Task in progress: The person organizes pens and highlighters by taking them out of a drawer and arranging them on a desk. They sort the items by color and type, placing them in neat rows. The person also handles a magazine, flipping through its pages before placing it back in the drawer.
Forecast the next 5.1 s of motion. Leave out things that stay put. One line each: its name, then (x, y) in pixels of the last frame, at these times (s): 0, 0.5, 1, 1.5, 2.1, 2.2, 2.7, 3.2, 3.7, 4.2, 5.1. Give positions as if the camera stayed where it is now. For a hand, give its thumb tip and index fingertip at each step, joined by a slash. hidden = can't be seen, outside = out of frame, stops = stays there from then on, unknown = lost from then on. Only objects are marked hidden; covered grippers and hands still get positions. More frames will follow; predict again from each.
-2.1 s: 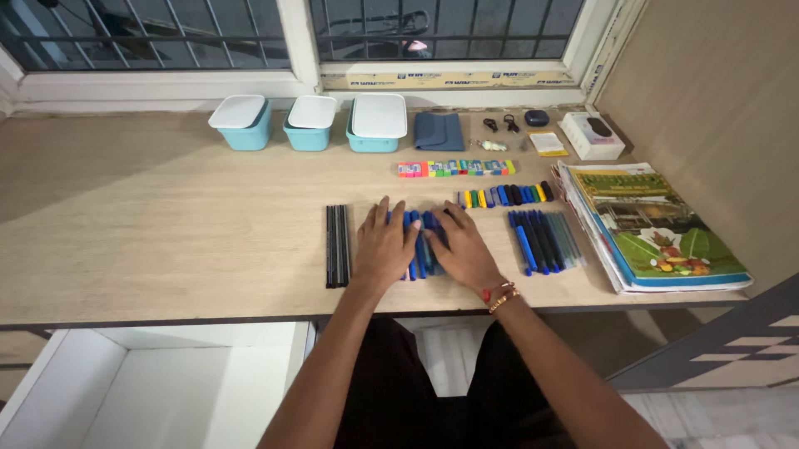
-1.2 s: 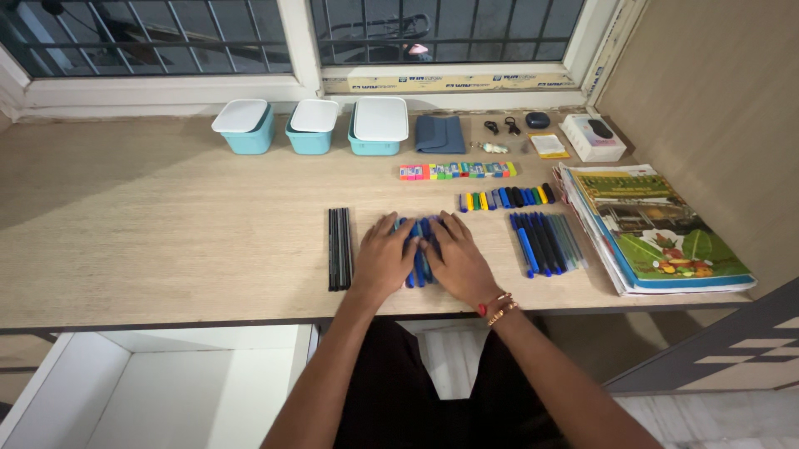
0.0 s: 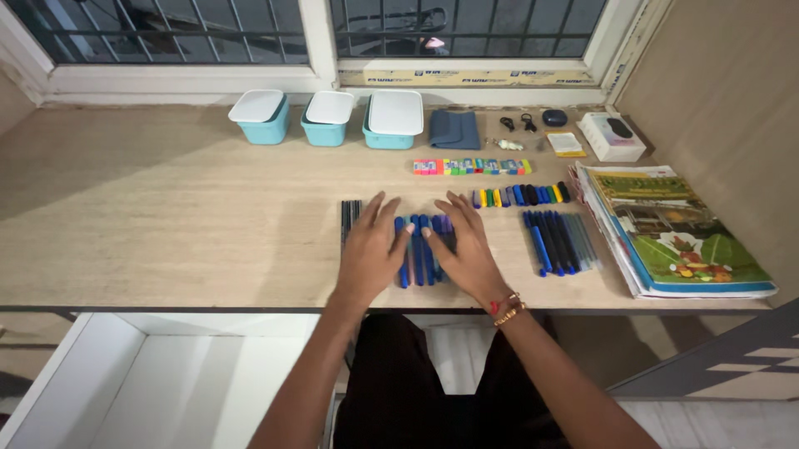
black and silver striped pencil: hidden hidden hidden outside outside outside outside outside (172, 441) (166, 424) (344, 246)
left hand: (409, 227)/(395, 199) (328, 260)/(309, 227) (218, 350)/(192, 318) (152, 447)/(116, 410) outside outside outside outside (176, 443)/(175, 441) (163, 431)/(174, 428) (251, 295)/(245, 283)
right hand: (428, 234)/(439, 203) (348, 272)/(350, 231) (234, 369)/(229, 311) outside/(124, 425) outside outside outside outside (189, 448)/(192, 428) (171, 448)/(168, 422) (338, 255)/(342, 246)

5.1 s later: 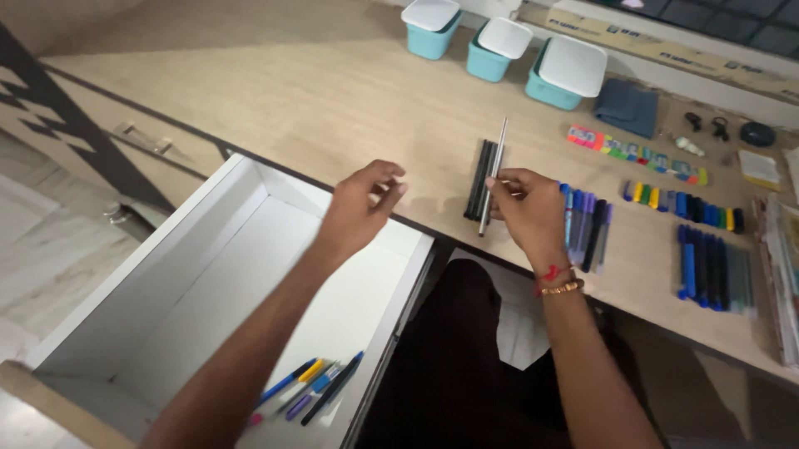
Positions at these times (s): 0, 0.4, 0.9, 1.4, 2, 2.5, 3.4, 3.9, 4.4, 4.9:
black and silver striped pencil: (493, 177) (514, 185) (502, 186) stops
left hand: (404, 186)/(401, 173) (471, 159)/(475, 142) (469, 169)/(473, 145) (475, 176)/(477, 147) (476, 175)/(478, 148) (462, 163)/(462, 140) (306, 274)/(310, 254) (298, 299)/(299, 284) (307, 308)/(301, 293) (311, 315)/(303, 298)
right hand: (489, 182)/(493, 176) (509, 179)/(515, 191) (505, 181)/(504, 186) (505, 179)/(502, 181) (504, 179)/(502, 184) (492, 170)/(499, 153) (306, 298)/(316, 261) (265, 399)/(271, 389) outside outside/(267, 435)

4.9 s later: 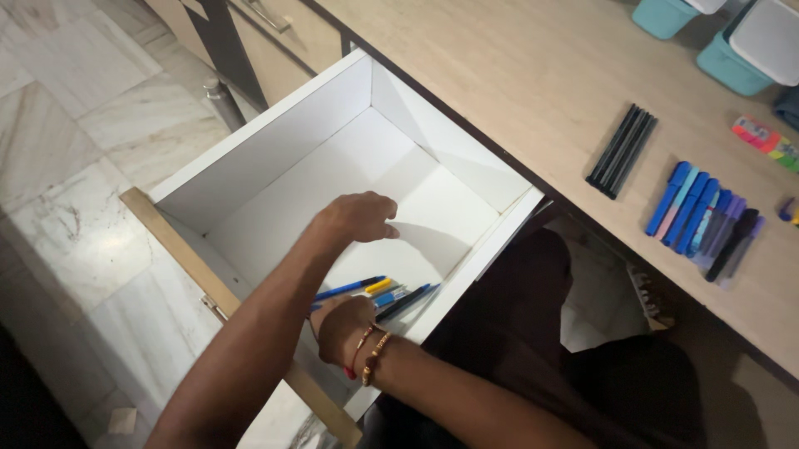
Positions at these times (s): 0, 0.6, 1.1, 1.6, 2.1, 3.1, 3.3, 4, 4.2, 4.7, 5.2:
black and silver striped pencil: hidden (339, 251) (433, 164) (506, 143) (625, 132) (656, 165) (653, 166) stops
left hand: (394, 236)/(387, 218) (387, 138)/(381, 137) (401, 141)/(400, 143) (458, 167)/(465, 141) (549, 152)/(569, 121) (625, 140)/(648, 104) (629, 144)/(653, 107) (623, 146)/(646, 114) (627, 145)/(650, 112) (628, 145)/(648, 114) (621, 144)/(643, 111)
right hand: (328, 345)/(327, 331) (337, 286)/(353, 293) (419, 188)/(428, 184) (493, 170)/(500, 170) (616, 156)/(627, 142) (659, 168)/(663, 176) (657, 168)/(658, 176) (655, 169)/(655, 174) (656, 168)/(656, 175) (663, 166)/(662, 168) (660, 168)/(660, 170)

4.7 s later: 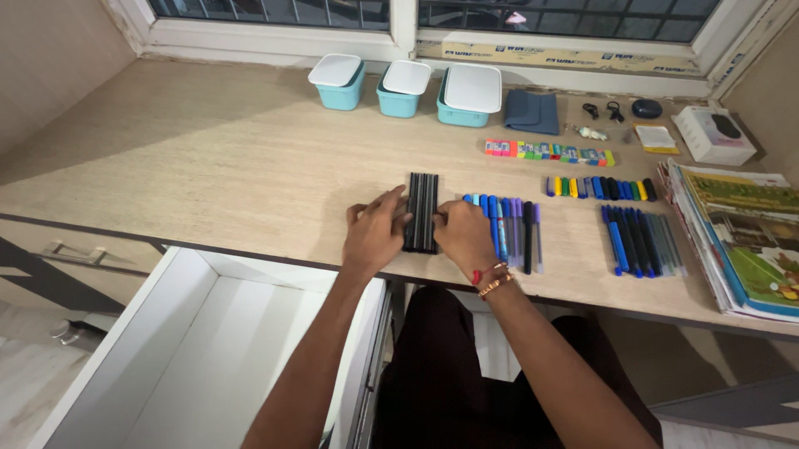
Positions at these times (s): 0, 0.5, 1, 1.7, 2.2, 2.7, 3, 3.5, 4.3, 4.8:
blue ballpoint pen: outside outside outside outside outside outside outside outside (267, 423) (265, 389)
left hand: (404, 215)/(402, 188) (401, 216)/(399, 187) (401, 217)/(401, 187) (399, 216)/(401, 187) (384, 208)/(380, 183) (310, 285)/(298, 255) (270, 326)/(259, 295) (271, 401)/(259, 396) outside (257, 388)/(242, 393)
right hand: (435, 216)/(437, 215) (434, 218)/(438, 217) (434, 218)/(438, 216) (434, 217)/(438, 213) (409, 225)/(412, 217) (319, 301)/(321, 297) (276, 347)/(276, 341) (281, 391)/(295, 381) (275, 386)/(285, 369) (277, 378)/(285, 357)

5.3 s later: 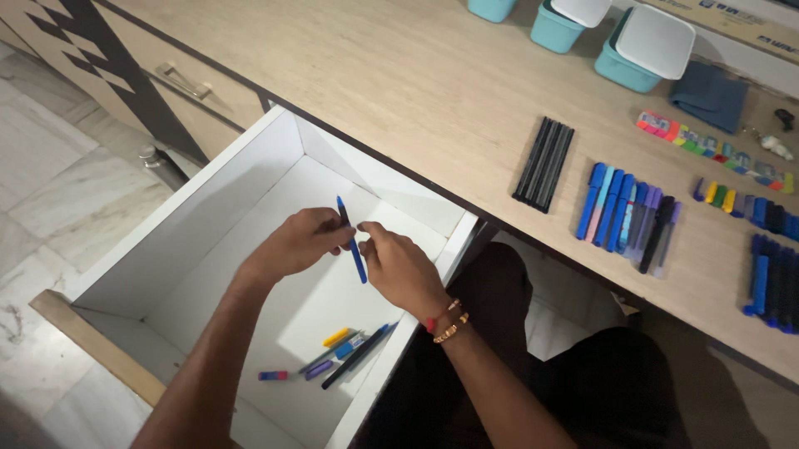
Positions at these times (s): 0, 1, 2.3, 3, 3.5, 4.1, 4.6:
blue ballpoint pen: (352, 239) (465, 184) (766, 234) (760, 269) (760, 272) (761, 274) (752, 282)
left hand: (350, 232)/(343, 242) (434, 208)/(432, 198) (664, 274)/(688, 255) (680, 277)/(688, 262) (686, 278)/(701, 259) (679, 276)/(696, 258) (665, 245)/(680, 222)
right hand: (364, 245)/(361, 226) (467, 190)/(475, 174) (777, 238)/(797, 230) (772, 275)/(784, 273) (770, 276)/(786, 280) (778, 275)/(794, 284) (714, 245)/(728, 244)

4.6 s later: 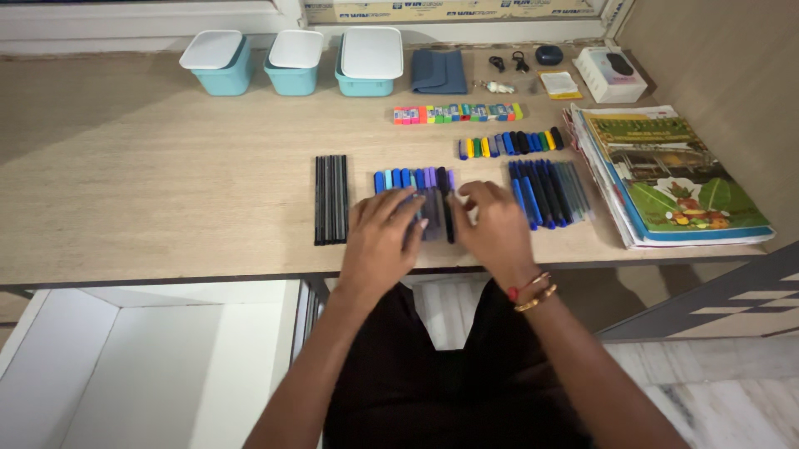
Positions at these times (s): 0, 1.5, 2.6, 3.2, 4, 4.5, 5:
yellow pen cap: outside outside outside outside (129, 416) (134, 398) (135, 384)
left hand: (422, 223)/(420, 199) (135, 373)/(55, 334) outside outside (158, 408)/(164, 406) (167, 389)/(175, 388) (152, 370)/(173, 365)
right hand: (454, 201)/(463, 195) (139, 436)/(131, 362) (198, 435)/(185, 406) (189, 429)/(190, 402) (159, 419)/(157, 390) (163, 405)/(158, 376) (166, 393)/(143, 347)

